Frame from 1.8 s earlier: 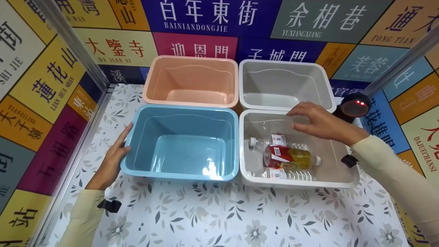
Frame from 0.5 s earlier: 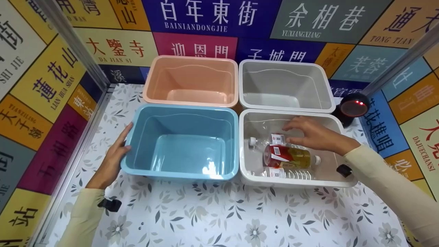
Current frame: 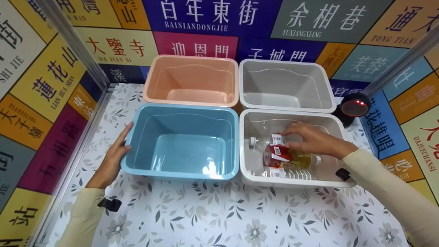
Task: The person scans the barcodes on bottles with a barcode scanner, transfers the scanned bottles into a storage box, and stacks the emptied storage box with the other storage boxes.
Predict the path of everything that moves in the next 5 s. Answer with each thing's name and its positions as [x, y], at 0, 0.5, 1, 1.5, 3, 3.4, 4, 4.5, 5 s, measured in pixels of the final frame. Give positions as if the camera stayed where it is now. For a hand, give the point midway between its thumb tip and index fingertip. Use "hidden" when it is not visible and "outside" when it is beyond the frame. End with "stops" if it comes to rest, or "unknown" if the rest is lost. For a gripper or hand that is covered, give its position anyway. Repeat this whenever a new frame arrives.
tea bottle with red and yellow label: [291, 158] [291, 158] [291, 158] [291, 157] [293, 158] [293, 160] [293, 163] [294, 156] [301, 140]
right hand: [287, 139] [288, 141] [288, 145] [287, 149] [289, 155] [289, 147] [289, 151] [290, 143] [301, 126]

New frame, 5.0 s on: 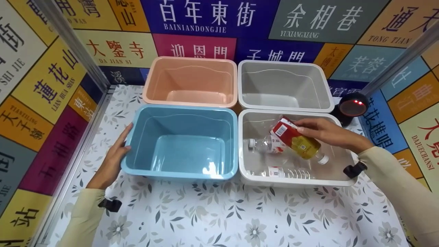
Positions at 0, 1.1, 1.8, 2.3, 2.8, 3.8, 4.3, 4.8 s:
tea bottle with red and yellow label: [299, 140] [320, 123] [345, 128] [356, 122] [368, 116] [371, 122] [372, 129] [370, 131]
right hand: [299, 125] [330, 109] [358, 113] unknown

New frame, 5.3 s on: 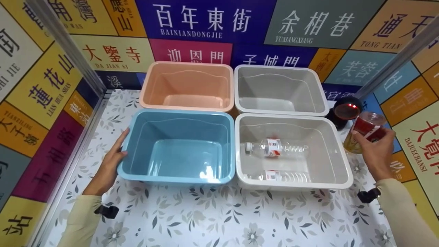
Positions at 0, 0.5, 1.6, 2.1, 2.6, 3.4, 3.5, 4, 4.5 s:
tea bottle with red and yellow label: [362, 132] [361, 130] [360, 125] [359, 123] [355, 123] [353, 125] [354, 125] [351, 125] [351, 121]
right hand: [371, 125] [367, 123] [364, 121] [362, 119] [360, 120] [358, 120] [358, 120] [353, 121] [356, 117]

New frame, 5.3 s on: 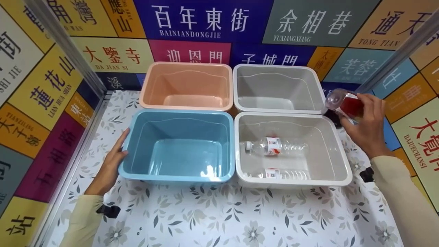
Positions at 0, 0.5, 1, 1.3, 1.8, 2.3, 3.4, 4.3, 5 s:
tea bottle with red and yellow label: [348, 105] [340, 101] [334, 99] [328, 97] [319, 94] [310, 93] [297, 95] [285, 95] [284, 95]
right hand: [352, 102] [344, 98] [337, 97] [331, 95] [322, 91] [313, 91] [299, 94] [288, 94] [287, 94]

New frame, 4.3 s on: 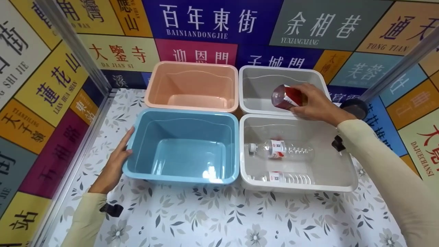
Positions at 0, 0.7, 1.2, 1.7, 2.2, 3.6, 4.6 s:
tea bottle with red and yellow label: [291, 98] [289, 98] [286, 100] [285, 101] [284, 101] [278, 105] [278, 105]
right hand: [294, 97] [293, 97] [290, 99] [289, 99] [288, 99] [297, 97] [296, 119]

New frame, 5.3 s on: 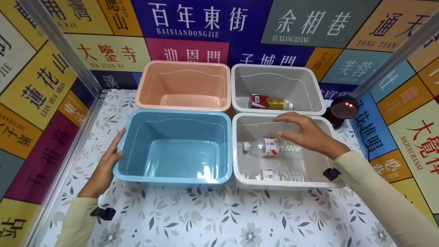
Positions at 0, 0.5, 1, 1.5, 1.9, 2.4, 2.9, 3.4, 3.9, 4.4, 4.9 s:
clear water bottle with white cap: [272, 148] [272, 148] [272, 148] [272, 148] [273, 147] [272, 149] [272, 149] [272, 150] [275, 142] [282, 141] [285, 137]
right hand: [280, 125] [278, 129] [277, 139] [277, 140] [277, 141] [278, 143] [277, 144] [276, 147] [281, 140] [287, 140] [290, 136]

